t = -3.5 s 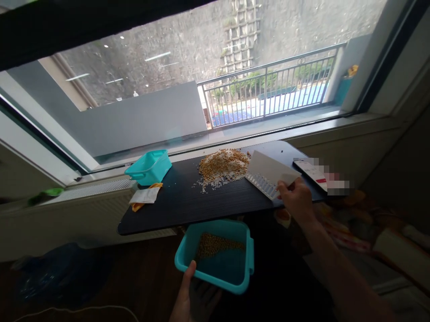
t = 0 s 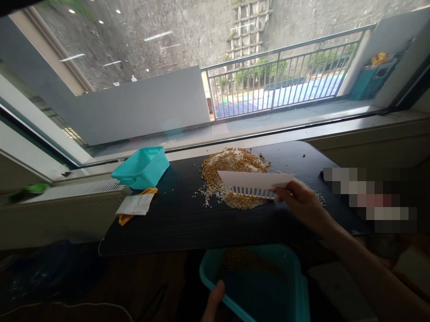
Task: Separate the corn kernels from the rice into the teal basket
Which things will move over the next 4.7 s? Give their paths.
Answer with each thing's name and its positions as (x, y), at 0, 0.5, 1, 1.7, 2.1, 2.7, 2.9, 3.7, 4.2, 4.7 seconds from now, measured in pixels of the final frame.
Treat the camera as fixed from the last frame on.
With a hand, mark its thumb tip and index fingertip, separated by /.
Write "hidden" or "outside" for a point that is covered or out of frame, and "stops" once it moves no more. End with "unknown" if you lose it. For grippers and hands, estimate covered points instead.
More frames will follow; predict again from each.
teal plastic basket with corn kernels: (255, 281) (252, 286) (256, 287) (277, 278) (250, 286) (256, 291) (258, 289) (265, 294) (259, 293) (254, 288)
white slotted plastic scraper: (254, 184) (252, 190) (259, 188) (286, 210) (269, 221) (271, 203) (274, 206) (291, 201) (261, 197) (254, 207)
left hand: (216, 271)/(222, 268) (215, 277)/(223, 272) (222, 272)/(240, 275) (244, 268)/(258, 273) (218, 280)/(233, 282) (222, 283)/(237, 283) (223, 281)/(240, 283) (228, 283)/(245, 287) (224, 282)/(241, 284) (219, 280)/(236, 281)
right hand: (275, 187)/(273, 187) (275, 192)/(272, 192) (282, 195)/(281, 196) (315, 215)/(314, 219) (300, 225)/(300, 228) (299, 208)/(302, 216) (302, 213)/(308, 221) (318, 212)/(324, 223) (287, 202)/(289, 206) (281, 210)/(283, 214)

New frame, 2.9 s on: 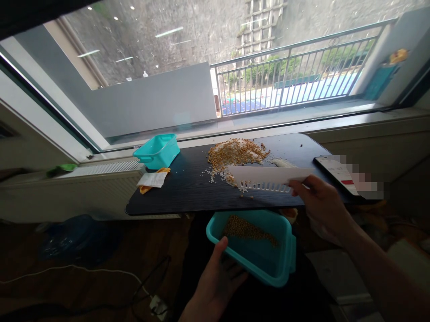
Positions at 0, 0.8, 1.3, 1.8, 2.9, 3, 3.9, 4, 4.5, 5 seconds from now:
white slotted plastic scraper: (268, 178) (282, 174) (258, 171) (252, 179) (266, 169) (266, 171) (274, 176) (277, 177) (271, 177) (272, 180)
right hand: (289, 181)/(294, 188) (302, 181)/(307, 190) (278, 174)/(280, 178) (273, 180)/(275, 184) (285, 171)/(289, 177) (284, 172)/(289, 179) (297, 179)/(300, 184) (298, 180)/(302, 186) (292, 178)/(297, 184) (292, 181)/(296, 186)

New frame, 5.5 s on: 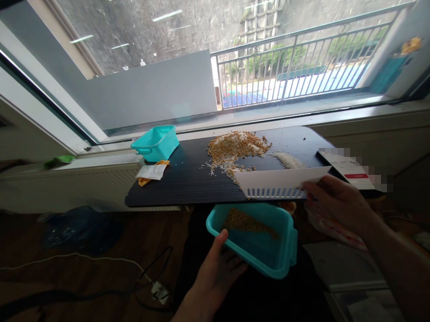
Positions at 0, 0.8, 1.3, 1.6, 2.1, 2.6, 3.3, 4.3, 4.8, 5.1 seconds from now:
white slotted plastic scraper: (279, 182) (263, 177) (286, 164) (275, 168) (282, 178) (281, 172) (276, 172) (258, 160) (255, 165) (255, 168)
right hand: (301, 184)/(303, 186) (287, 178)/(290, 184) (308, 167)/(311, 173) (298, 168)/(302, 174) (309, 180)/(311, 184) (303, 174)/(309, 180) (301, 175)/(306, 182) (276, 161)/(279, 166) (275, 165)/(277, 170) (275, 169)/(277, 172)

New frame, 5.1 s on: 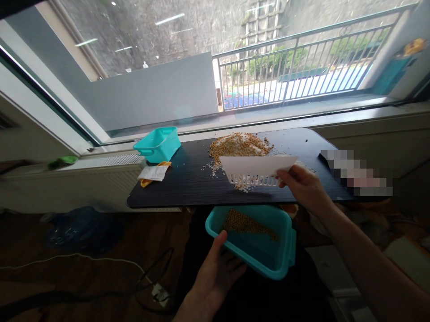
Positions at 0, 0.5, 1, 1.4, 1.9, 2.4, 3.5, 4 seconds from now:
teal plastic basket with corn kernels: (251, 239) (250, 239) (250, 238) (251, 239) (250, 239) (249, 239) (239, 237) (244, 238)
white slotted plastic scraper: (256, 170) (252, 173) (252, 175) (260, 182) (264, 176) (266, 181) (236, 176) (269, 170)
left hand: (223, 229)/(236, 236) (223, 229)/(237, 236) (223, 229)/(237, 235) (224, 229)/(237, 235) (224, 229)/(236, 235) (222, 229)/(234, 235) (213, 230)/(225, 234) (218, 230)/(230, 234)
right hand: (277, 171)/(278, 174) (274, 172)/(276, 177) (272, 174)/(276, 178) (282, 181)/(286, 188) (286, 178)/(290, 185) (286, 181)/(289, 187) (258, 175)/(261, 182) (289, 172)/(291, 177)

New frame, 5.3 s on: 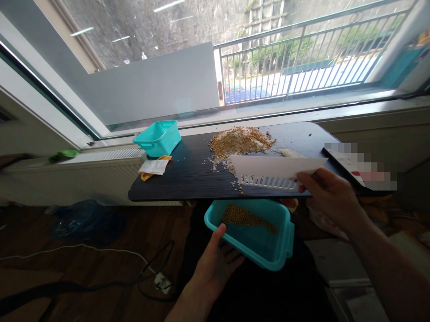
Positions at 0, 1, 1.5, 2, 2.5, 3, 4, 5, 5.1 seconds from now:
white slotted plastic scraper: (275, 173) (290, 158) (281, 160) (275, 161) (279, 164) (278, 164) (290, 172) (270, 172) (276, 166)
right hand: (293, 174)/(300, 182) (311, 162)/(314, 168) (302, 162)/(303, 168) (292, 161)/(295, 168) (295, 163)/(297, 167) (297, 164)/(299, 169) (310, 173)/(312, 174) (294, 170)/(297, 178) (296, 168)/(299, 175)

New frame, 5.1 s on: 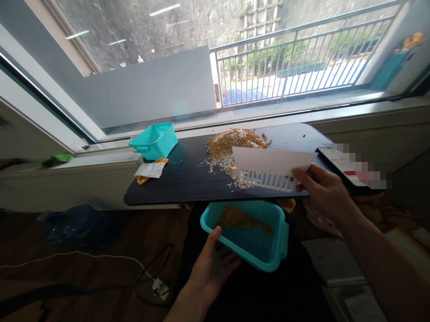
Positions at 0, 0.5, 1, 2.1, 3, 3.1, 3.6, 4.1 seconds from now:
white slotted plastic scraper: (271, 167) (274, 173) (280, 175) (270, 167) (273, 172) (271, 174) (271, 170) (270, 169)
right hand: (290, 169)/(293, 176) (294, 172)/(298, 177) (301, 178)/(301, 176) (290, 167)/(293, 174) (293, 172)/(295, 175) (292, 173)/(295, 178) (290, 169)/(295, 175) (293, 168)/(296, 174)

